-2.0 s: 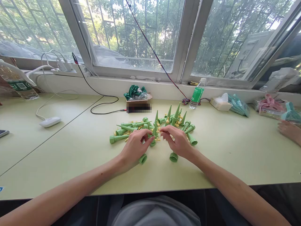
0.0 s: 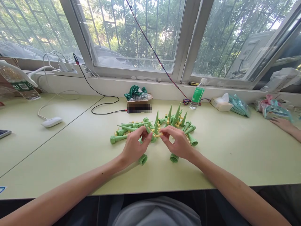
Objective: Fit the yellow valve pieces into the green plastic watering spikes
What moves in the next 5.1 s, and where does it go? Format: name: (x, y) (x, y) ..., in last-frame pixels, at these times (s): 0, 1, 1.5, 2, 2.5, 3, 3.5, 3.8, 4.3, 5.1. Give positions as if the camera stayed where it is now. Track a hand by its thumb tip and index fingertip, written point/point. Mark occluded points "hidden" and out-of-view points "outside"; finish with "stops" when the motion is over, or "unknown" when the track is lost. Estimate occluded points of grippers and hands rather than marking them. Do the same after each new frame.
right hand: (162, 136)/(159, 135) (160, 136)/(159, 138) (158, 139)/(159, 136) (159, 138)/(161, 142) (159, 138)/(163, 143) (159, 139)/(162, 142) (159, 140)/(161, 142) (158, 140)/(163, 143) (158, 140)/(163, 144) (157, 141)/(158, 138)

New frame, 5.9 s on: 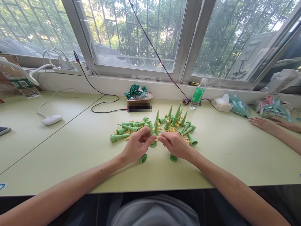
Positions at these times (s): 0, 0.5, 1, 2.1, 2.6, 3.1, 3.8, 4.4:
left hand: (155, 136)/(149, 140) (154, 137)/(148, 141) (154, 136)/(148, 140) (154, 137)/(148, 140) (154, 138)/(147, 142) (155, 137)/(147, 141) (155, 138)/(154, 138) (155, 141)/(157, 140)
right hand: (159, 137)/(164, 145) (158, 139)/(164, 145) (158, 141)/(159, 141) (158, 141)/(160, 142) (159, 140)/(162, 145) (158, 142)/(159, 141) (158, 142)/(161, 145) (158, 141)/(162, 145)

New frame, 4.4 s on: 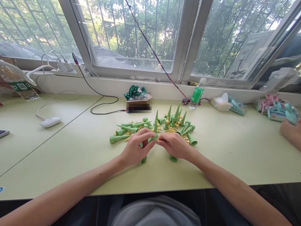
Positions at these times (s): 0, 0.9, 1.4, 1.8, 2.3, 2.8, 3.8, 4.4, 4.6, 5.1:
green plastic watering spike: (153, 138) (155, 142) (160, 138) (164, 130) stops
green plastic watering spike: (143, 159) (143, 159) (143, 159) (143, 159) hidden hidden hidden hidden hidden (153, 149)
left hand: (155, 141)/(157, 140) (158, 144)/(158, 143) (155, 140)/(156, 142) (157, 144)/(153, 150) (160, 150)/(154, 157) (163, 159)/(155, 163) (167, 181)/(160, 175) (168, 175)/(159, 177) (166, 174)/(159, 177) (165, 166)/(160, 169)
right hand: (157, 142)/(162, 145) (159, 145)/(158, 144) (160, 140)/(168, 143) (165, 132)/(170, 136) (165, 131)/(166, 131) (161, 135)/(161, 140) (155, 153)/(144, 150) (152, 152)/(161, 161) (151, 152)/(154, 160) (153, 146)/(153, 153)

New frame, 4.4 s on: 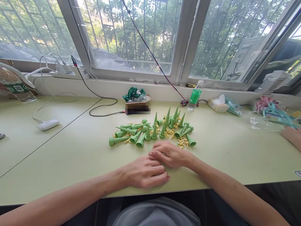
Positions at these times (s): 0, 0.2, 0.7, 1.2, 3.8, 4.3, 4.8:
green plastic watering spike: hidden hidden (152, 151) (155, 144) (154, 139) stops
left hand: (167, 176)/(159, 179) (165, 175)/(159, 179) (164, 167)/(160, 171) (156, 150)/(156, 153) (161, 160)/(157, 166) (160, 154)/(154, 161) (153, 141)/(153, 136)
right hand: (151, 154)/(161, 162) (150, 154)/(153, 161) (152, 148)/(152, 155) (158, 144)/(152, 145) unknown

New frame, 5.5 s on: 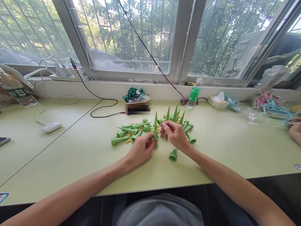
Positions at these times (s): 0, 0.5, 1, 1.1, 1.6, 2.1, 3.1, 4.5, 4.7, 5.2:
green plastic watering spike: (156, 136) (156, 137) (155, 139) (155, 139) (155, 139) (155, 139) (152, 135) (148, 134) stops
small yellow valve piece: hidden hidden hidden hidden hidden (173, 132) (165, 125) (156, 133) stops
left hand: (156, 142)/(154, 143) (157, 143)/(151, 147) (156, 141)/(149, 147) (156, 141)/(149, 147) (157, 142)/(151, 147) (157, 143)/(152, 147) (154, 135)/(151, 140) (153, 132)/(149, 136) (152, 132)/(151, 135) (151, 131)/(150, 129)
right hand: (162, 124)/(161, 129) (168, 121)/(167, 124) (175, 131)/(175, 135) (175, 133)/(175, 136) (172, 135)/(175, 135) (172, 135)/(175, 134) (166, 126)/(170, 130) (160, 132)/(158, 134) stops

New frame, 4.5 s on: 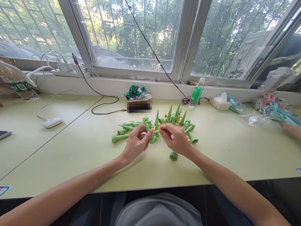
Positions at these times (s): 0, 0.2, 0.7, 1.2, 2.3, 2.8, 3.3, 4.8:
left hand: (154, 131)/(150, 135) (153, 131)/(152, 134) (152, 130)/(151, 127) (153, 130)/(151, 128) (152, 131)/(150, 132) (153, 132)/(150, 132) (153, 134)/(151, 135) (155, 135)/(153, 136)
right hand: (161, 131)/(159, 133) (161, 130)/(159, 133) (161, 130)/(159, 133) (159, 133)/(158, 134) (159, 132)/(157, 133) (158, 133)/(157, 135) (158, 134)/(161, 139) (157, 135)/(159, 141)

